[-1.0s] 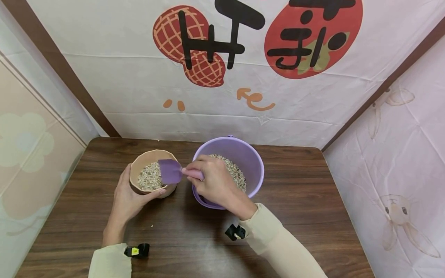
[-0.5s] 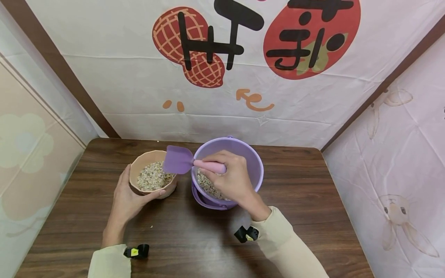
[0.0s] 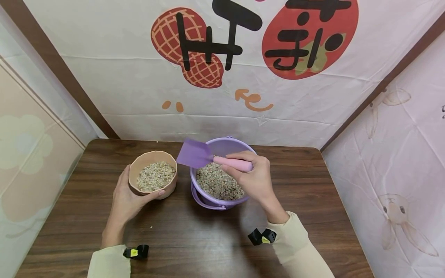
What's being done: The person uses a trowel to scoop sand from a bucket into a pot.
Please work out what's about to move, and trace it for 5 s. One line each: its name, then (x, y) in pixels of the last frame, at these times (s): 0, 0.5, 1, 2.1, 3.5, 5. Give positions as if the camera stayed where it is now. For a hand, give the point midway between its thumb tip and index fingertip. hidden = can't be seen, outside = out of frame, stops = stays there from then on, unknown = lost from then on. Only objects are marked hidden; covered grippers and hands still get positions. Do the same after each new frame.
purple trowel with pink handle: (210, 158) (235, 162) (242, 170) (243, 174) (241, 172) (231, 168)
right hand: (215, 163) (239, 166) (246, 174) (247, 177) (240, 171) (230, 168)

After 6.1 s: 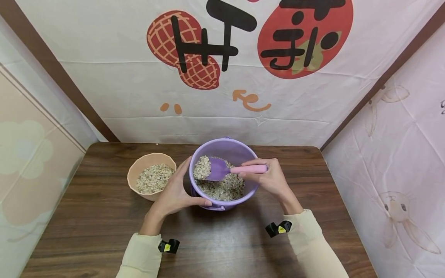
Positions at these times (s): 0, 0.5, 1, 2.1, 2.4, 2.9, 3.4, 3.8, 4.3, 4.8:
purple trowel with pink handle: (228, 170) (234, 169) (240, 173) (237, 175) (234, 176) (211, 176) (192, 178) (187, 178) (184, 179) (180, 180)
right hand: (231, 170) (241, 171) (247, 176) (245, 178) (240, 178) (218, 178) (196, 178) (189, 178) (183, 178) (176, 178)

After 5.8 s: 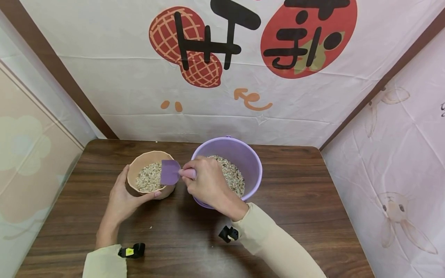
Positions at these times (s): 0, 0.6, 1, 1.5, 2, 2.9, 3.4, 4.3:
purple trowel with pink handle: (178, 172) (193, 163) (213, 161) (237, 165) (243, 170) (242, 172) (248, 175) (238, 177)
right hand: (175, 174) (194, 166) (216, 164) (240, 169) (245, 172) (244, 174) (247, 176) (236, 175)

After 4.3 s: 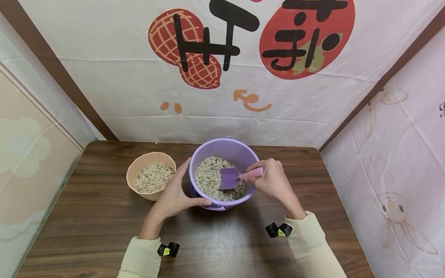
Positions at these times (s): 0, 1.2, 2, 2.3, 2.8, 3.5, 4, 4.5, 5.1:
purple trowel with pink handle: (238, 178) (226, 172) (236, 171) (241, 170) (242, 169) (242, 170) (239, 171) (201, 168) (174, 172)
right hand: (235, 176) (226, 173) (241, 173) (246, 172) (248, 171) (247, 172) (244, 173) (207, 170) (174, 172)

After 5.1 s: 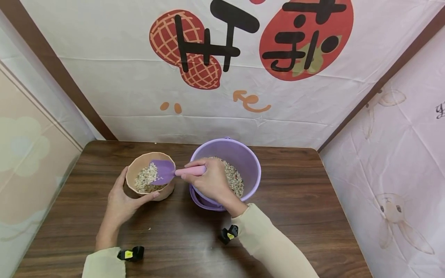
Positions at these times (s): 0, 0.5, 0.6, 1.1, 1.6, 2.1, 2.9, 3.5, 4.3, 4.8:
purple trowel with pink handle: (174, 172) (165, 174) (164, 174) (162, 173) (162, 173) (182, 169) (222, 166) (243, 169) (245, 172) (243, 173)
right hand: (174, 172) (163, 173) (162, 174) (157, 175) (161, 176) (184, 172) (227, 169) (247, 171) (249, 173) (247, 175)

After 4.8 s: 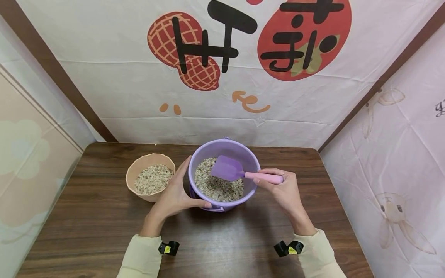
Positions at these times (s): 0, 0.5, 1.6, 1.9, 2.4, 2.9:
purple trowel with pink handle: (243, 174) (237, 176) (230, 178) stops
right hand: (247, 175) (239, 177) (232, 178) (234, 179) (236, 180) (247, 175)

